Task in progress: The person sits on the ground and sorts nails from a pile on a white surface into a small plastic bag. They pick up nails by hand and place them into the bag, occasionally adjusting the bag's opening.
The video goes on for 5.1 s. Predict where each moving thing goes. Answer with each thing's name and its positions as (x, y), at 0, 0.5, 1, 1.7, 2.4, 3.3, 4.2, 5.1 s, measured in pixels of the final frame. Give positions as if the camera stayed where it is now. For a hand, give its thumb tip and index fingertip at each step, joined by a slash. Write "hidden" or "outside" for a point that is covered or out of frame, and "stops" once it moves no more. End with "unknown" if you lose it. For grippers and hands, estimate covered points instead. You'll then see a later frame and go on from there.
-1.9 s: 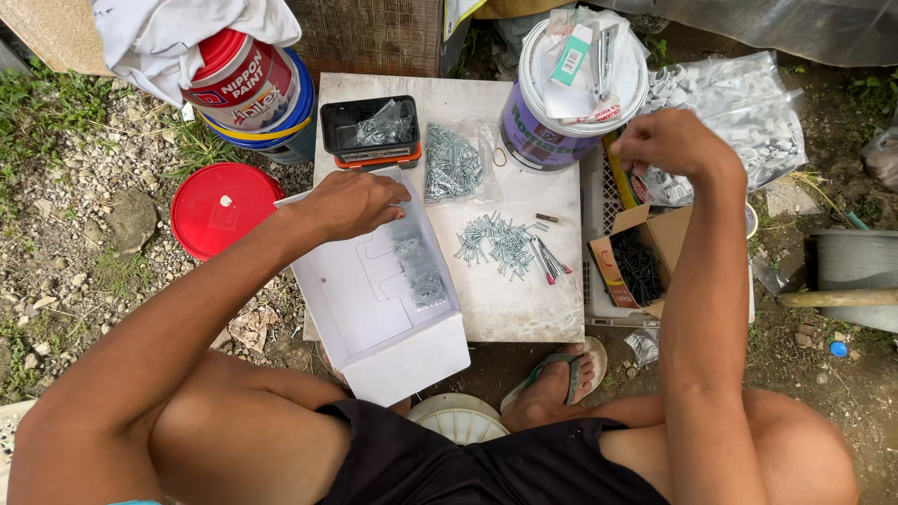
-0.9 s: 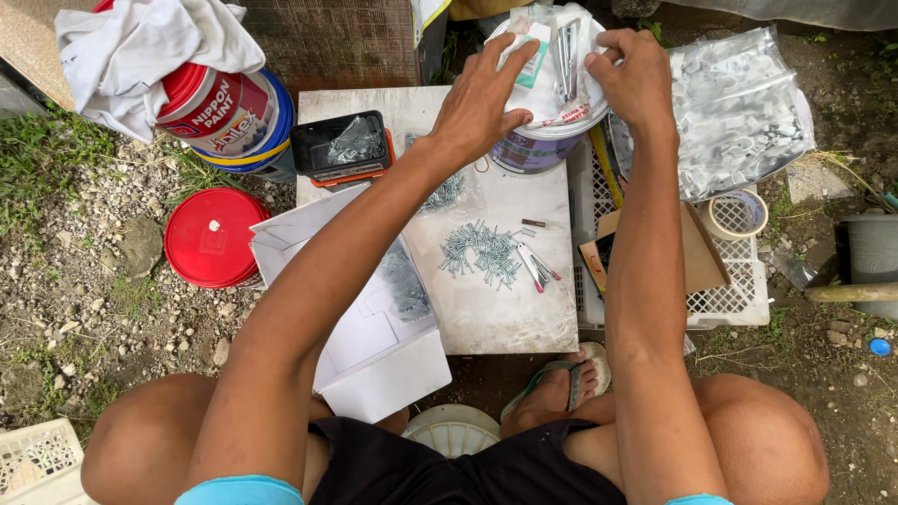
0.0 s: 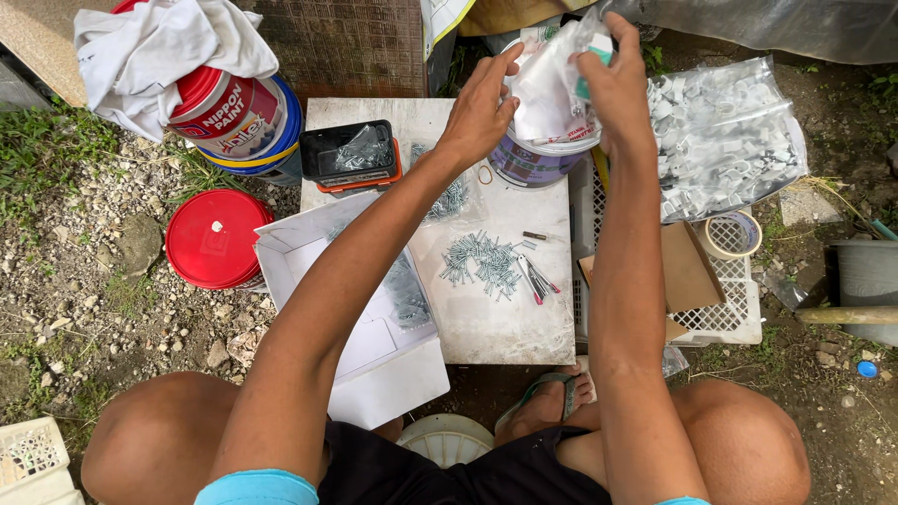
clear packet with green-and-white box: (592, 53) (658, 49) (632, 65) (628, 66) (619, 79) (586, 85) (586, 81) (572, 80)
large pack of clear plastic bags: (547, 95) (565, 82) (576, 84) (564, 78) (571, 74) (541, 87) stops
left hand: (511, 101)/(520, 47) (523, 104)/(545, 45) (557, 105)/(570, 47) (529, 64)/(539, 51) (582, 94)/(566, 46) (518, 75)/(505, 44) (519, 83)/(508, 83) (529, 53)/(542, 61)
right hand: (574, 61)/(606, 15) (662, 41)/(672, 11) (634, 48)/(642, 25) (619, 55)/(639, 34) (630, 54)/(641, 44) (550, 115)/(575, 57) (571, 106)/(586, 53) (546, 104)/(583, 42)

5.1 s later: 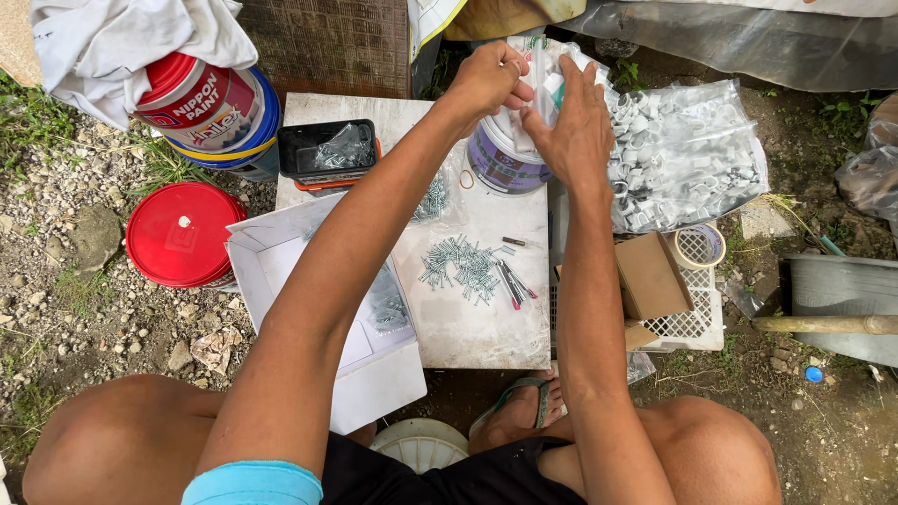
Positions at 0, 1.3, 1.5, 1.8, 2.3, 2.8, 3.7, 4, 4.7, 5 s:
thin stack of small clear bags: hidden hidden hidden hidden (502, 68) (451, 90) (450, 189) (466, 214) (488, 217) (486, 217)
left hand: (513, 64)/(526, 73) (520, 83)/(509, 77) (519, 79)/(510, 72) (524, 91)/(507, 74) (480, 63)/(476, 61) (435, 92)/(432, 95) (447, 183)/(428, 137) (460, 203)/(463, 180) (462, 252)/(465, 250) (470, 253)/(473, 249)
right hand: (528, 114)/(566, 57) (541, 113)/(559, 62) (541, 114)/(560, 61) (541, 113)/(560, 61) (536, 115)/(560, 60) (516, 107)/(561, 47) (461, 198)/(469, 199) (458, 220)/(465, 223) (492, 216)/(503, 215) (501, 222)/(512, 219)

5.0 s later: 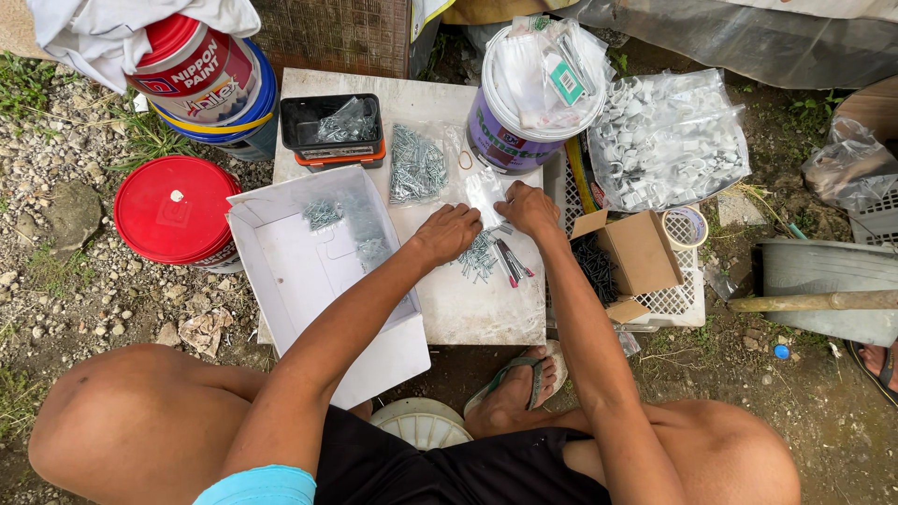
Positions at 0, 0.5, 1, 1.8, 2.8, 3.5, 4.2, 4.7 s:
thin stack of small clear bags: (485, 199) (478, 191) (480, 193) (480, 193) (476, 202) (466, 194) stops
metal stapler with pink tips: (512, 261) (512, 261) (514, 267) (518, 223) hidden (517, 205) stops
left hand: (469, 235)/(472, 231) (473, 252)/(480, 239) (471, 233)/(483, 221) (474, 224)/(485, 218) (459, 176)/(458, 182) (433, 176)/(446, 174) (430, 201)/(433, 196) (427, 188)/(435, 175)
right hand: (501, 203)/(511, 201) (492, 208)/(496, 210) (500, 260)/(518, 251) (519, 207)/(524, 190) (479, 198)/(478, 188) (480, 192)/(482, 186) (463, 201)/(461, 183) (461, 184)/(463, 182)

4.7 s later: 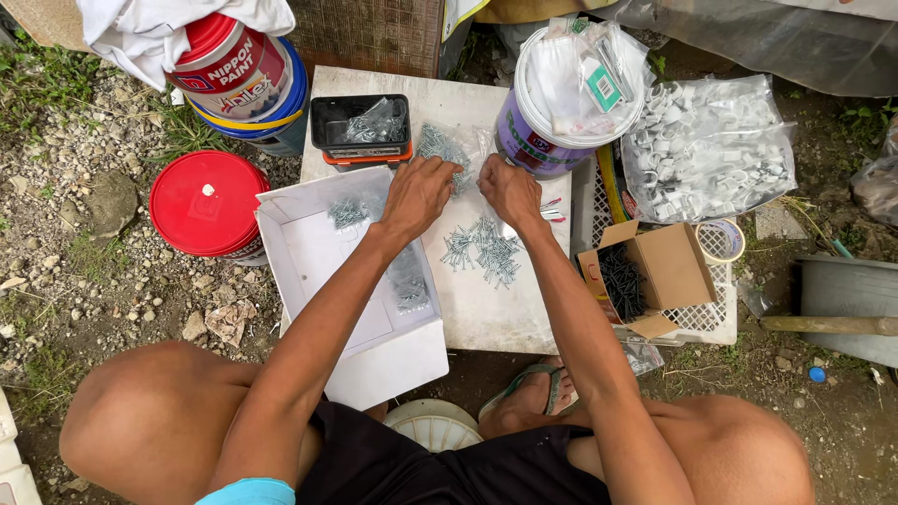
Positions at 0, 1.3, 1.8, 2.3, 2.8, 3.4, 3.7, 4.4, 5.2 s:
small clear plastic bag: (473, 171) (466, 153) (478, 171) (461, 211) (454, 171) (450, 197) (450, 194) (454, 197) (457, 219)
left hand: (449, 188)/(457, 175) (463, 159)/(461, 135) (473, 188)/(469, 187) (480, 236)/(477, 216) (472, 205)/(467, 178) (476, 229)/(480, 183) (473, 223)/(478, 180) (475, 222)/(468, 210) (459, 239)/(463, 218)
right hand: (484, 185)/(485, 183) (479, 164)/(486, 161) (485, 176)/(491, 173) (466, 207)/(484, 213) (507, 206)/(507, 166) (484, 207)/(492, 175) (475, 203)/(475, 184) (470, 206)/(471, 207) (476, 238)/(453, 221)

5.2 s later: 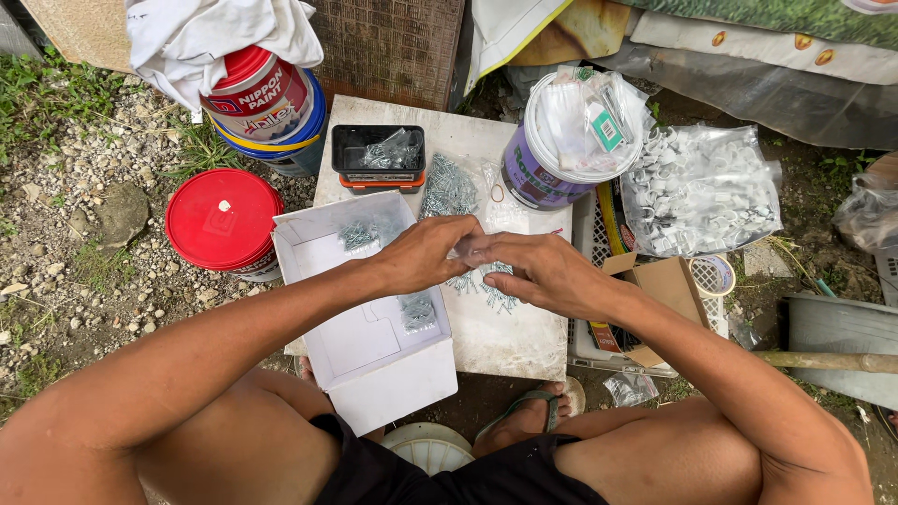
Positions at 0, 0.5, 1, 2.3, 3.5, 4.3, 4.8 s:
small clear plastic bag: (470, 250) (467, 253) (450, 246) (449, 251) (437, 245) (432, 242) (435, 230)
left hand: (469, 268)/(474, 249) (471, 272)/(466, 251) (457, 267)/(454, 254) (448, 270)/(446, 257) (441, 269)/(440, 253) (439, 268)/(438, 252) (446, 256)/(444, 239)
right hand: (490, 269)/(468, 251) (487, 269)/(477, 265) (507, 236)/(498, 225) (468, 270)/(467, 250) (474, 247)/(470, 245) (476, 245)/(478, 248) (480, 192)/(482, 191)

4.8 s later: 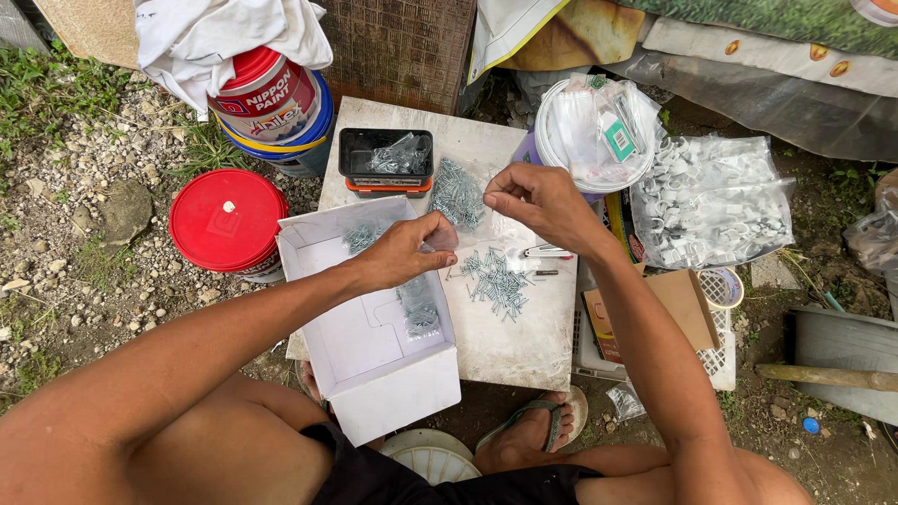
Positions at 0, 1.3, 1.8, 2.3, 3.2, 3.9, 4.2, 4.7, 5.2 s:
small clear plastic bag: (442, 236) (458, 250) (461, 247) (458, 248) (452, 244) (459, 242) (470, 227) (469, 209) (469, 201)
left hand: (453, 263)/(451, 245) (477, 277)/(470, 258) (474, 274)/(472, 256) (469, 272)/(474, 248) (473, 267)/(475, 251) (464, 257)/(468, 249) (465, 257)/(467, 250) (465, 240)/(468, 232) (448, 205)/(455, 217)
right hand: (490, 199)/(492, 198) (462, 239)/(471, 238) (472, 227)/(484, 225) (455, 226)/(470, 227) (452, 261)/(466, 247) (462, 251)/(469, 234) (471, 239)/(478, 239) (474, 216)/(481, 217) (475, 221)/(480, 219)

